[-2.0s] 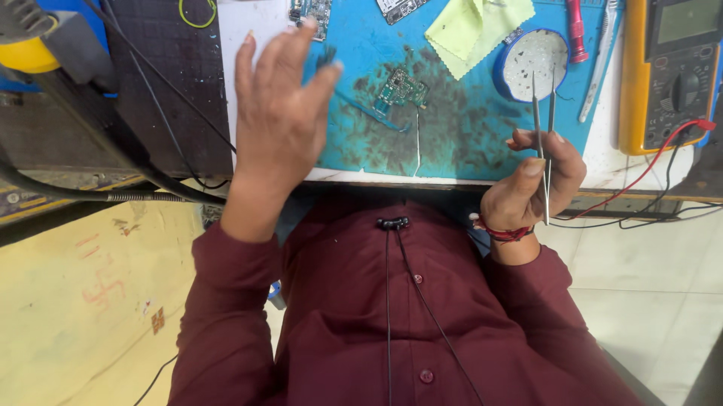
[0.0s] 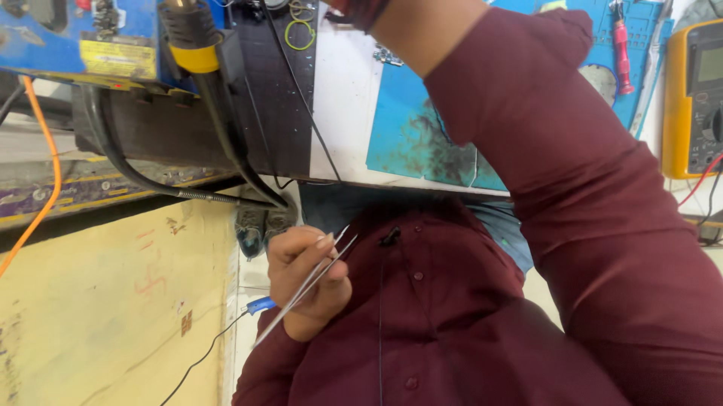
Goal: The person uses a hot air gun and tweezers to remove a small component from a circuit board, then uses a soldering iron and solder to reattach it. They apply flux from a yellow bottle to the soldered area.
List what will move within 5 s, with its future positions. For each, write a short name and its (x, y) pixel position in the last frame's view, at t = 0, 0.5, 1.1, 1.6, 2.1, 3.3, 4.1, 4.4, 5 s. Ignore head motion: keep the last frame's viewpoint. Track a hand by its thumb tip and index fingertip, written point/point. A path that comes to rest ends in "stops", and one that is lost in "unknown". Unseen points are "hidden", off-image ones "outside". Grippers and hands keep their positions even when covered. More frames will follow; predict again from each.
metal tweezers: (303, 291) (344, 173) (405, 141) (412, 145) stops
grey soldering iron: hidden (708, 94) (534, 199) (539, 214) (535, 219) (533, 215) (534, 216) (536, 195) (549, 217)
left hand: (349, 271)/(332, 239) (382, 166)/(373, 151) (436, 140)/(427, 134) (443, 141)/(433, 138) stops

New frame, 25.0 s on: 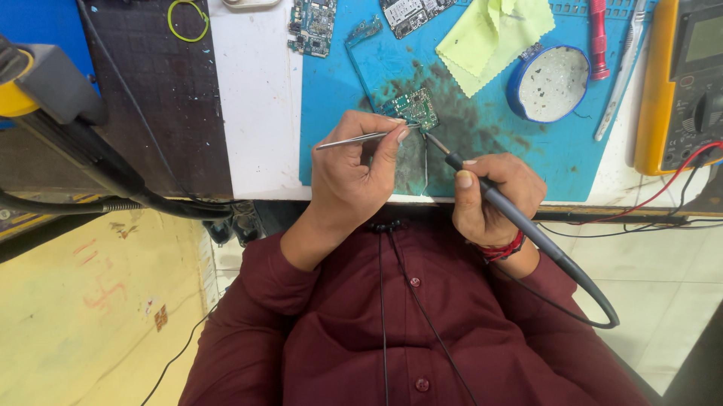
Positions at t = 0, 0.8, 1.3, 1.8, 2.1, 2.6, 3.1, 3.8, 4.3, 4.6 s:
metal tweezers: (368, 136) (369, 136) (368, 136) (368, 137) (369, 136) (368, 137) (347, 127) (323, 124) (337, 134) (357, 139)
grey soldering iron: (513, 212) (512, 212) (513, 212) (514, 212) (512, 212) (516, 215) (467, 153) (431, 137) (472, 168) (487, 185)
green circuit board with long thin arm: (412, 108) (412, 108) (412, 108) (412, 108) (412, 108) (412, 108) (410, 104) (384, 98) stops
left hand: (402, 128)/(392, 126) (402, 128)/(392, 126) (401, 129)/(391, 126) (403, 130)/(393, 127) (402, 129)/(392, 126) (404, 128)/(393, 126) (380, 124)/(366, 113) (351, 117)/(335, 107) (369, 124)/(358, 114) (386, 119)/(377, 112)
right hand: (463, 167)/(473, 168) (462, 166)/(472, 167) (466, 167)/(473, 168) (465, 167)/(474, 168) (465, 166)/(474, 166) (472, 169)/(480, 164) (414, 153)/(460, 106) (415, 128)/(413, 89) (444, 136)/(454, 111) (448, 141)/(459, 139)

